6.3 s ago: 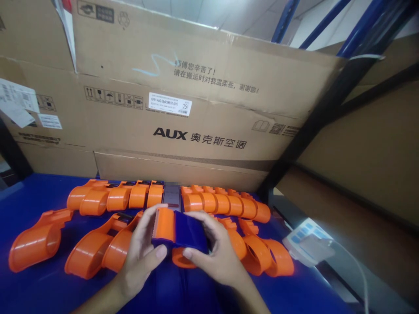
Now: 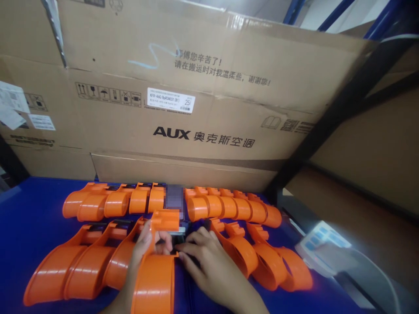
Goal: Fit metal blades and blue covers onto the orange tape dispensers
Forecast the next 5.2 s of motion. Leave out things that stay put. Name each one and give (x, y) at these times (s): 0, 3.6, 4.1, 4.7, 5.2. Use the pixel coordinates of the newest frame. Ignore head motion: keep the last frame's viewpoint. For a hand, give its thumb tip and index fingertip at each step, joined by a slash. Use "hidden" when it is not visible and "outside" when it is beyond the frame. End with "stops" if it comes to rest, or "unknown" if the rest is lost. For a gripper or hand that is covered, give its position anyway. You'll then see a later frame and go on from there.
orange tape dispenser: (156, 269) (163, 262) stops
left hand: (153, 227)/(163, 237) (168, 232)/(173, 228) unknown
right hand: (181, 252)/(175, 251) (205, 247)/(201, 248) (202, 233)/(197, 231) (207, 219)/(203, 223) (205, 223)/(211, 220)

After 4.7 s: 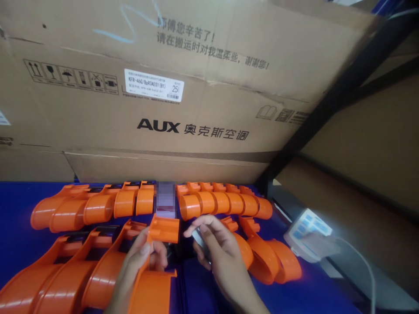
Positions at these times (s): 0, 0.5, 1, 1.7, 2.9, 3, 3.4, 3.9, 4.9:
orange tape dispenser: (154, 275) (154, 275) (160, 278) (171, 277) (174, 284) (169, 284) (151, 280) (159, 281) (173, 293)
serrated metal blade: (199, 239) (201, 232) (198, 225) (197, 221) (177, 223) (177, 223) (160, 214) (165, 216) (176, 229)
left hand: (158, 238)/(164, 231) (160, 238)/(166, 231) (159, 244)/(168, 236) (165, 245)/(170, 225) (168, 245)/(173, 229) (163, 243)/(170, 229) (145, 235)/(151, 248) (153, 239)/(162, 235) (171, 254)/(174, 234)
right hand: (199, 222)/(195, 226) (197, 228)/(203, 223) (199, 227)/(201, 219) (200, 224)/(198, 208) (187, 249)/(186, 212) (193, 239)/(186, 213) (179, 251)/(173, 249) (176, 254)/(173, 255) (191, 248)/(180, 234)

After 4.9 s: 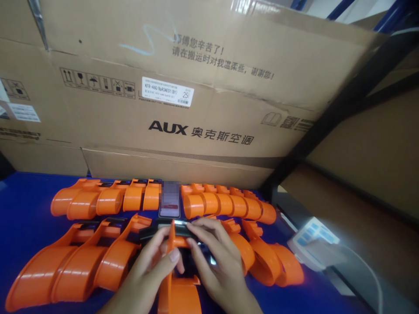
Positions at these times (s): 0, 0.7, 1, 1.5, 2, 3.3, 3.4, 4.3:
orange tape dispenser: (177, 281) (164, 280) (165, 281) (166, 283) (167, 283) (166, 281) (166, 281) (167, 289)
serrated metal blade: (181, 223) (170, 219) (171, 220) (172, 221) (173, 220) (173, 223) (173, 223) hidden
black plastic strip: (183, 231) (169, 227) (170, 228) (172, 229) (172, 229) (172, 232) (172, 232) (179, 244)
small blue side cover: hidden hidden hidden hidden (199, 230) (187, 248) (187, 248) (194, 259)
left hand: (175, 246)/(178, 230) (172, 238)/(169, 232) (172, 237)/(168, 230) (173, 238)/(168, 225) (174, 237)/(173, 227) (171, 235)/(162, 220) (171, 236)/(162, 220) (183, 255)/(182, 219)
right hand: (195, 241)/(186, 226) (200, 227)/(195, 215) (201, 228)/(193, 220) (203, 230)/(191, 225) (200, 224)/(197, 226) (190, 245)/(189, 250) (190, 245)/(189, 251) (202, 242)/(186, 223)

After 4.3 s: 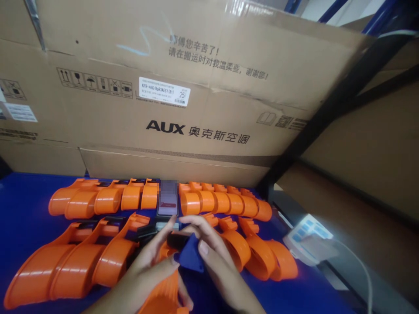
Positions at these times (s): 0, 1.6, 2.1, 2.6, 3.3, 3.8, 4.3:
orange tape dispenser: (165, 283) (151, 281) (151, 281) (181, 284) (182, 272) (183, 265) (168, 246)
small blue side cover: (191, 255) (144, 230) (145, 232) (166, 252) (162, 242) (159, 237) (153, 246)
blue plastic cover: hidden hidden hidden hidden (184, 232) (186, 235) (184, 241)
left hand: (180, 250)/(179, 216) (141, 226)/(167, 222) (142, 225)/(168, 223) (168, 255)/(172, 224) unknown
right hand: (198, 237)/(183, 220) (173, 251)/(179, 251) (177, 241)/(179, 245) (196, 220)/(203, 230) (189, 241)/(186, 226) (190, 246)/(185, 228) (183, 256)/(188, 217)

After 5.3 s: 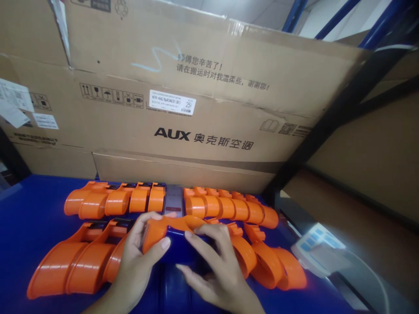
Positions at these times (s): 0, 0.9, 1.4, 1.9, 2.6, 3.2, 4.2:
orange tape dispenser: (169, 229) (177, 243) hidden hidden (47, 217) stops
orange tape dispenser: (76, 199) (76, 199) (76, 199) (76, 199) (77, 175) (194, 277) (167, 277)
blue plastic cover: (182, 248) (197, 213) hidden hidden hidden (69, 195) (69, 195)
left hand: (168, 233)/(159, 216) (178, 271)/(168, 218) unknown
right hand: (184, 261)/(186, 233) (221, 232)/(200, 212) (233, 221)/(204, 217) (232, 223)/(202, 222) (230, 229)/(201, 226) (208, 218)/(201, 209) (189, 227)/(185, 230)

